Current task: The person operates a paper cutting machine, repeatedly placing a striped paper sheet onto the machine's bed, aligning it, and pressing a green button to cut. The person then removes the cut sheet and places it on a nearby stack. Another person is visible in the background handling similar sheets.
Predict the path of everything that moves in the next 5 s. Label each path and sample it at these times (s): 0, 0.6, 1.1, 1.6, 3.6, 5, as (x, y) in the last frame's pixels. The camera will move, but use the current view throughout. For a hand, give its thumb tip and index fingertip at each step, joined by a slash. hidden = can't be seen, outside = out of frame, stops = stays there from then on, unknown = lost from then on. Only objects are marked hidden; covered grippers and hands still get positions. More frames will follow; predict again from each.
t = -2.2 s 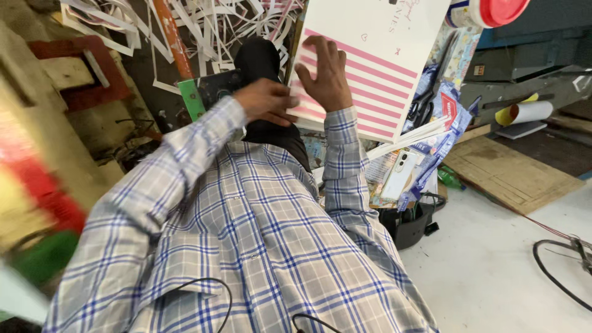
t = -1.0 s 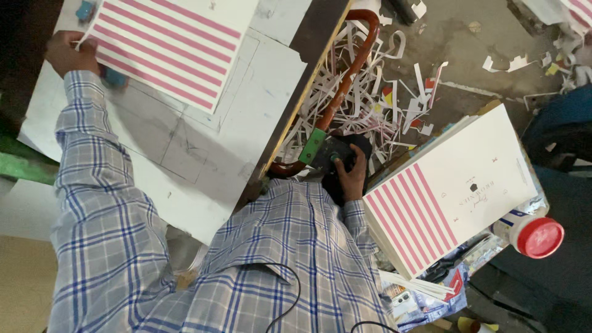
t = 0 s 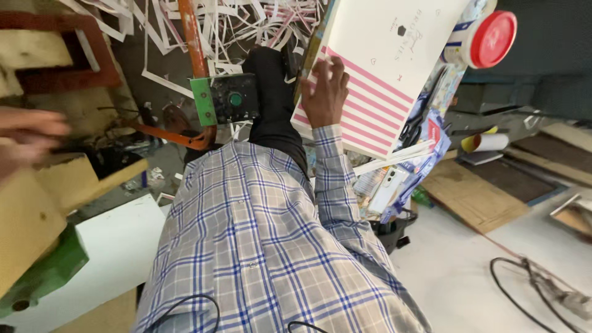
pink-striped paper sheet: (384, 57) (384, 57) (379, 69) (371, 49) hidden hidden
pink-striped paper sheet: hidden hidden hidden (395, 132) (395, 132) (363, 62)
right hand: (311, 81)/(317, 65) (308, 89)/(314, 84) (305, 93)/(314, 82) (352, 106)/(362, 93) (291, 77)/(303, 69) (303, 76)/(314, 61)

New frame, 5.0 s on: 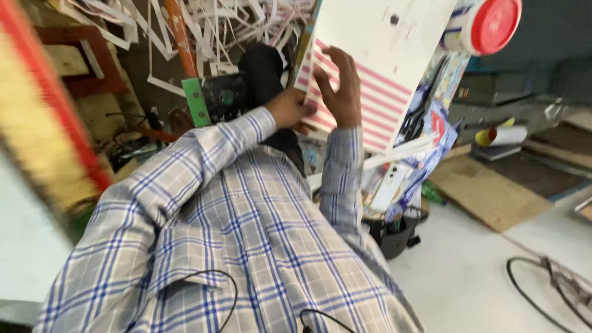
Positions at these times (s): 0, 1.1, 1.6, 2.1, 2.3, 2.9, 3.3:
pink-striped paper sheet: (377, 54) outside outside hidden hidden hidden hidden
left hand: (315, 107)/(316, 109) outside outside unknown
right hand: (316, 71)/(327, 55) (227, 97)/(228, 72) (248, 85)/(250, 64) (302, 75)/(306, 56) (299, 72)/(309, 57) (302, 75)/(308, 59) (300, 78)/(307, 65)

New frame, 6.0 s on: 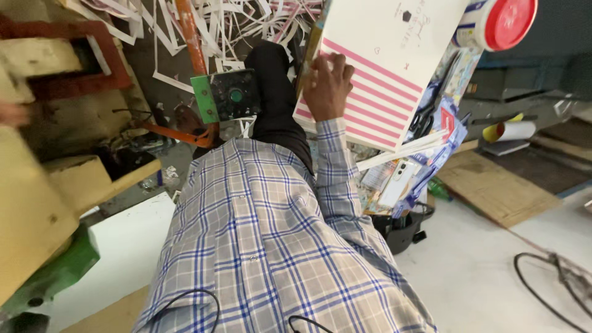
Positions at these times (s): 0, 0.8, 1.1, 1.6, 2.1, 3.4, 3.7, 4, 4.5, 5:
pink-striped paper sheet: (384, 51) (384, 51) (384, 51) (366, 42) (42, 15) hidden hidden hidden hidden hidden
pink-striped paper sheet: hidden hidden hidden hidden (369, 42) (369, 42) (369, 42) (369, 42) (369, 42) (390, 63)
left hand: (53, 128)/(59, 119) (263, 105)/(267, 98) (271, 102)/(277, 98) (294, 95)/(288, 96) outside unknown
right hand: (309, 74)/(315, 61) (308, 77)/(317, 66) (306, 79)/(315, 67) (318, 76)/(329, 64) (257, 87)/(270, 64) (284, 67)/(300, 47) (295, 72)/(303, 57) (296, 71)/(302, 62) (298, 80)/(304, 67) (307, 75)/(313, 58)

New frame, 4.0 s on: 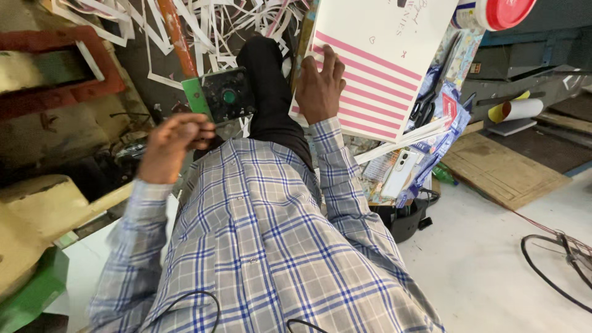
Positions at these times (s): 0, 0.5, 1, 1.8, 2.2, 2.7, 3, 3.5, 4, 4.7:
pink-striped paper sheet: (377, 46) (377, 46) (396, 62) outside outside outside outside hidden hidden hidden
left hand: (190, 124)/(201, 118) (239, 105)/(247, 104) (306, 107)/(307, 109) outside outside outside outside outside (176, 143)/(193, 130) (276, 106)/(280, 106)
right hand: (299, 70)/(306, 62) (301, 79)/(308, 66) (310, 74)/(317, 57) (230, 106)/(231, 92) (205, 117)/(201, 93) (219, 114)/(219, 87) (226, 114)/(226, 87) (287, 98)/(300, 83) (291, 105)/(303, 96) (289, 104)/(300, 89)

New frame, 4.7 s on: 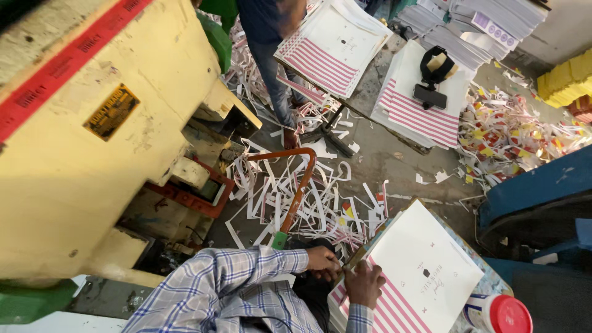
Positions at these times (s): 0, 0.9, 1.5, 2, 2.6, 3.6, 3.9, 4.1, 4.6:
pink-striped paper sheet: (412, 276) (404, 236) (295, 143) (222, 144) (234, 141) (182, 152) (178, 151) (176, 153) (163, 122)
left hand: (339, 268)/(339, 271) (353, 264)/(355, 253) (194, 150)/(201, 142) (138, 170)/(137, 164) (147, 163)/(148, 162) (102, 173)/(92, 176) (112, 179)/(88, 174) (137, 194)/(112, 184) (128, 158)/(116, 144)
right hand: (348, 272)/(359, 268) (370, 235)/(380, 227) (334, 254)/(341, 243) (304, 259)/(315, 243) (303, 258)/(313, 243) (301, 262)/(312, 244) (298, 263)/(309, 246) (293, 264)/(306, 245) (338, 275)/(356, 270)

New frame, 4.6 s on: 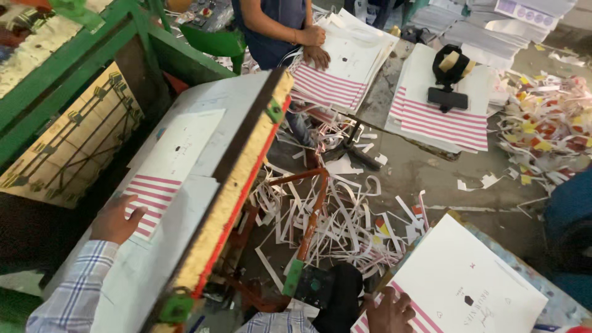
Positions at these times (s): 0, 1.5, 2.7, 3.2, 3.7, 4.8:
pink-striped paper sheet: (171, 168) hidden (336, 61) stops
pink-striped paper sheet: (458, 287) (458, 287) (298, 201) (201, 188) (201, 181) hidden
left hand: (144, 206)/(134, 195) (318, 279)/(319, 281) (230, 196)/(237, 190) (148, 226)/(141, 225) (136, 219)/(118, 216) (299, 272)/(303, 262)
right hand: (366, 296)/(386, 289) (376, 295)/(384, 286) (374, 286)/(370, 281) (329, 279)/(336, 259) (317, 271)/(327, 253) (353, 263)/(360, 250)

